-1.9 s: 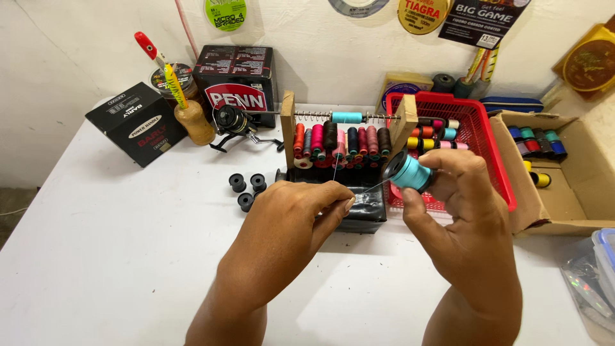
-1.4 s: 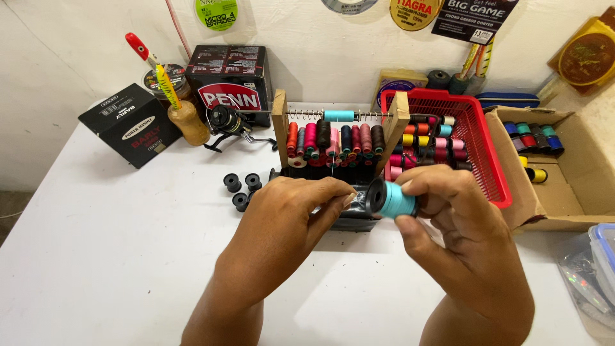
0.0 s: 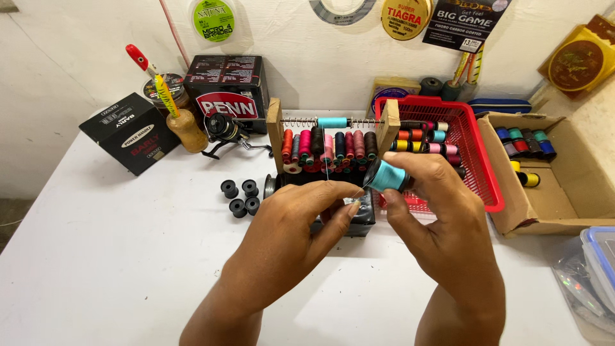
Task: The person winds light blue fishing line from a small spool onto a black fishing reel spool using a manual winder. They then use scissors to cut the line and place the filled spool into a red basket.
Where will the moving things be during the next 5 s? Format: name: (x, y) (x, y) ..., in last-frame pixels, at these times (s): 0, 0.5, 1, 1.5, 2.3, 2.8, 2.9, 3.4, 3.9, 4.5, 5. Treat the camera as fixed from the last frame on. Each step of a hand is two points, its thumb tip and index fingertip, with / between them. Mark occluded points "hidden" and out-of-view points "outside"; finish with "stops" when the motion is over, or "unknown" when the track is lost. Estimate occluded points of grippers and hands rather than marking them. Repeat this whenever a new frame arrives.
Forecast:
black spool of light blue line: (386, 177) (397, 167) (391, 161) (407, 157) (408, 147) (421, 143) (421, 143) (381, 204) (362, 215) (359, 224) (355, 229)
left hand: (355, 208)/(361, 197) (363, 211)/(370, 177) (367, 215)/(373, 181) (364, 210)/(371, 186) (365, 210)/(373, 194) (363, 208)/(367, 205) (366, 210)/(368, 209) (360, 263)/(359, 264) (335, 261)/(338, 259) (328, 258)/(335, 272) (320, 248)/(338, 239)
right hand: (389, 192)/(387, 160) (396, 192)/(405, 148) (406, 170)/(394, 143) (412, 172)/(404, 131) (409, 161)/(412, 127) (441, 151)/(436, 143) (443, 149)/(438, 145) (385, 216)/(393, 205) (364, 224)/(360, 211) (358, 232)/(362, 218) (357, 234)/(360, 220)

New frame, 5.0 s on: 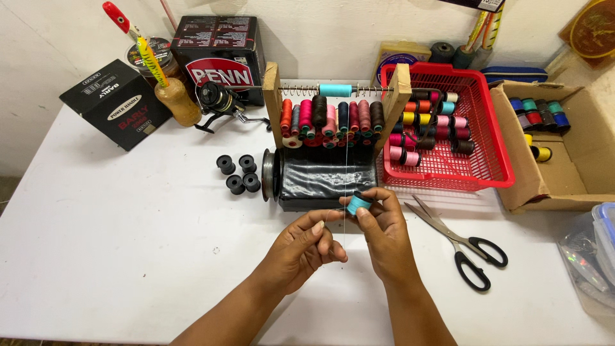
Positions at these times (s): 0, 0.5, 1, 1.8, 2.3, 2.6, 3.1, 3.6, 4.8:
black spool of light blue line: (358, 205) (341, 220) (343, 219) (336, 225) (337, 221) (336, 220) (337, 225) (341, 230) (340, 233)
left hand: (321, 225)/(341, 215) (323, 227)/(340, 206) (324, 226)/(340, 204) (324, 216)/(338, 206) (309, 213)/(312, 189) (333, 231)/(334, 204) (332, 232)/(333, 210) (336, 236)/(338, 213) (339, 233)/(333, 230)
right hand: (361, 210)/(363, 195) (346, 223)/(353, 215) (349, 224)/(355, 214) (344, 231)/(338, 214) (341, 228)/(339, 211) (338, 228)/(337, 212) (344, 189)/(332, 193) (349, 149)/(337, 162) (357, 140)/(342, 155)

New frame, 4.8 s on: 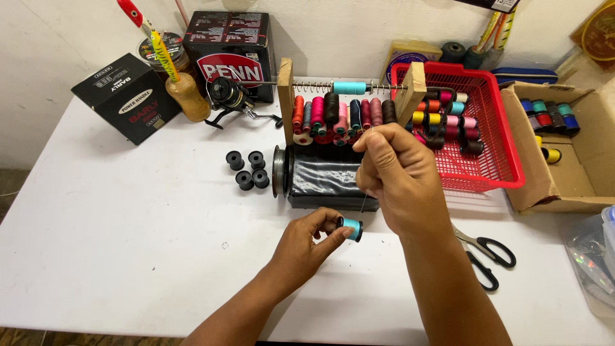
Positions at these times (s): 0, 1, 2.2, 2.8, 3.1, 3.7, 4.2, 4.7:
black spool of light blue line: (351, 230) (354, 238) (324, 226) (312, 272) (303, 268) (280, 282) (283, 301) (289, 302)
black-handled scissors: (465, 240) (465, 240) (461, 236) (458, 240) (457, 240) (347, 324) (312, 317) (318, 314)
left hand: (350, 230)/(343, 227) (352, 236)/(349, 236) (314, 220)/(325, 214) (305, 264)/(316, 262) (294, 260)/(308, 257) (264, 273)/(287, 266) (271, 293)/(290, 278) (277, 295)/(298, 271)
right hand: (374, 137)/(359, 151) (370, 157)/(360, 146) (484, 267)/(486, 248) (464, 269)/(474, 252) (460, 276)/(463, 248) outside/(332, 331) outside/(301, 320) outside/(305, 317)

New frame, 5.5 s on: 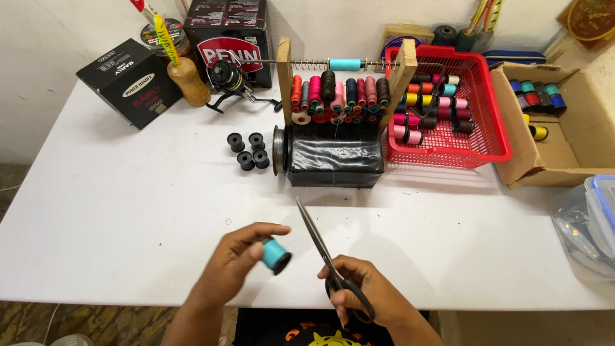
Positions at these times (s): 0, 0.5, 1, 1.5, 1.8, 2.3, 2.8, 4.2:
black spool of light blue line: (275, 257) (246, 247) (261, 240) (288, 201) (301, 191) (318, 180) (350, 198) (433, 134)
black-handled scissors: (331, 266) (330, 274) (334, 268) (423, 221) (458, 206) (458, 195) stops
left hand: (263, 246)/(287, 234) (226, 231)/(265, 226) (242, 229)/(271, 219) (281, 215)/(284, 192) (297, 209)/(291, 181) (312, 199)/(309, 172) (342, 218)/(345, 191) (348, 234)/(348, 204)
right hand: (330, 297)/(321, 281) (332, 302)/(316, 280) (332, 294)/(322, 276) (427, 248)/(430, 218) (471, 228)/(469, 200) (479, 216)/(468, 195) (393, 231)/(390, 194) (443, 143)/(438, 134)

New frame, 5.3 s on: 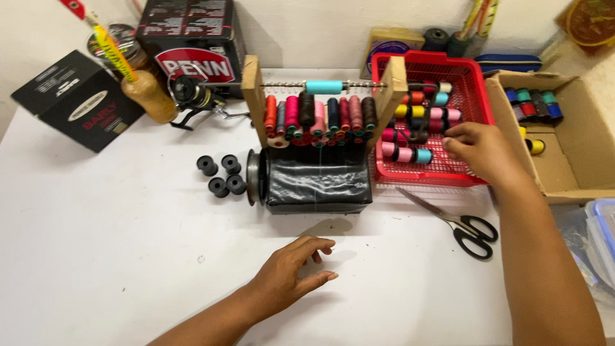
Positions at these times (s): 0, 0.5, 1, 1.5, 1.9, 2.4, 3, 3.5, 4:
empty black spool: (208, 165) (208, 165) (208, 165) (201, 165) (183, 158) (229, 181) (272, 212) (287, 222) (299, 150)
left hand: (334, 278)/(334, 247) (282, 224)/(286, 215) (194, 172)/(189, 155) (210, 168)/(204, 157) (178, 159)/(171, 163) (229, 184)/(215, 185) (274, 222)/(260, 218) (286, 233)/(274, 227) (296, 174)/(292, 130)
right hand: (445, 141)/(445, 137) (394, 206)/(389, 203) (349, 259)/(350, 262) (349, 259)/(350, 265) (348, 278)/(355, 289) unknown

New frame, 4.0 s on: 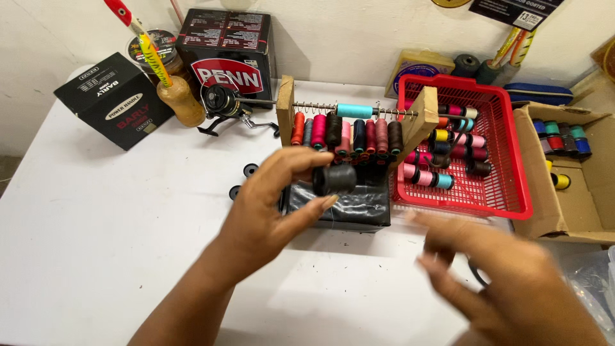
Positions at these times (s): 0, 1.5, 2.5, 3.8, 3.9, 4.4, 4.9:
empty black spool: (333, 179) (373, 219) (370, 202) (390, 223) (390, 223) (389, 224) (373, 191)
left hand: (329, 202)/(329, 160) (369, 225)/(374, 206) (364, 192)/(370, 192) (392, 236)/(391, 208) (392, 236)/(390, 209) (392, 232)/(392, 211) (369, 194)/(377, 183)
right hand: (428, 271)/(413, 222) (390, 227)/(389, 213) (393, 201)/(377, 187) (422, 214)/(411, 213) (421, 215)/(411, 213) (421, 219)/(412, 215) (396, 178)/(385, 179)

